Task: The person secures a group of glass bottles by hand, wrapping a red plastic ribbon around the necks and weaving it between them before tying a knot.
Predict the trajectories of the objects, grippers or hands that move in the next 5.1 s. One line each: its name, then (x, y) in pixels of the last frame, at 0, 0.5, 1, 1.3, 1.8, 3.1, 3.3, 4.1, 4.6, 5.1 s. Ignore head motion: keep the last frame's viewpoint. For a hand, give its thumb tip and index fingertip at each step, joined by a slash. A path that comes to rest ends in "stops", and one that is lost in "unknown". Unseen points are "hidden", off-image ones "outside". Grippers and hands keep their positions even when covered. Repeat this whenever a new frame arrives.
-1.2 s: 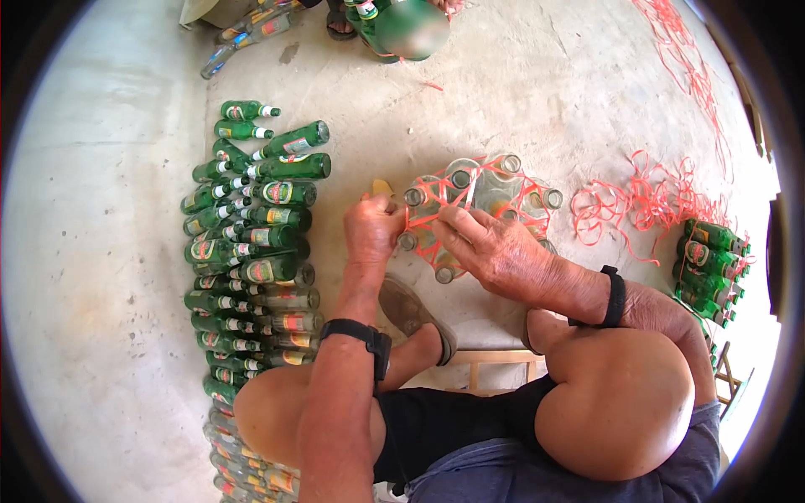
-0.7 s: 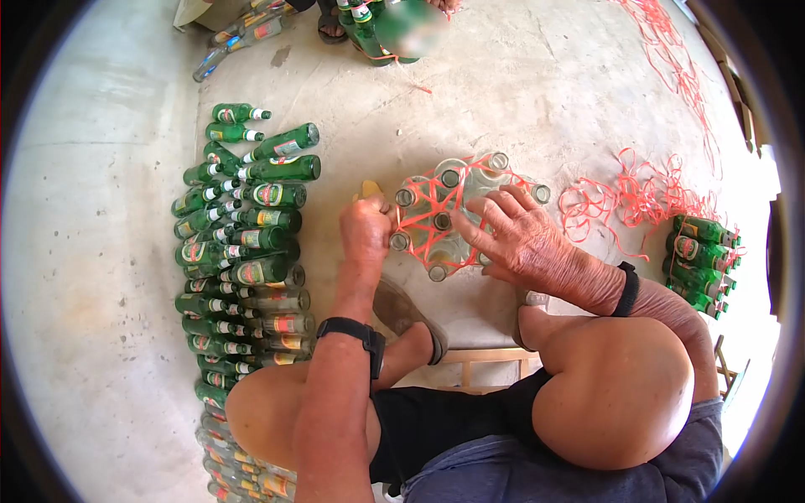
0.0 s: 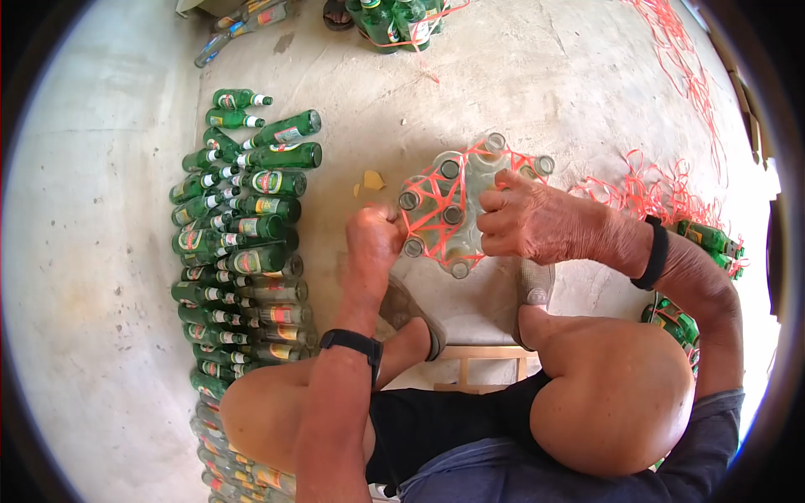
red plastic ribbon: (423, 220) (415, 230) (412, 230) (416, 238) (427, 267) (443, 242) (430, 232) (397, 242) (413, 239) (415, 244)
left hand: (401, 218)/(389, 225) (381, 218)/(368, 234) (378, 224)/(363, 242) (391, 222)/(374, 250) (452, 288)/(452, 294) (413, 242)/(409, 238) (413, 242)/(408, 239) (409, 240)/(400, 236) (411, 243)/(406, 241) (411, 243)/(406, 240)
right hand: (513, 246)/(515, 244) (518, 240)/(519, 245) (516, 252)/(511, 249) (473, 256)/(464, 247) (424, 260)/(444, 274) (494, 248)/(503, 252) (500, 191)/(502, 189) (385, 216)/(375, 205) (427, 252)/(419, 235) (430, 273)/(432, 252)

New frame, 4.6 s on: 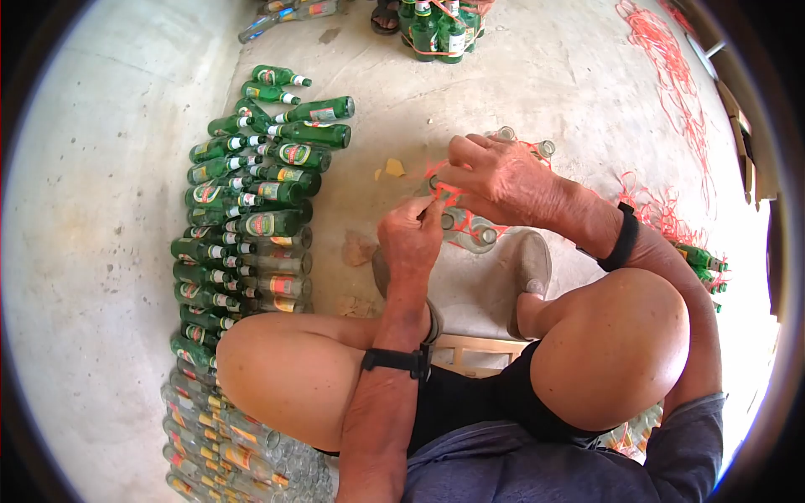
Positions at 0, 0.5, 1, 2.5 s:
right hand: (460, 200)/(456, 182) (462, 216)/(465, 199) (457, 196)/(449, 187) (443, 179)/(439, 167)

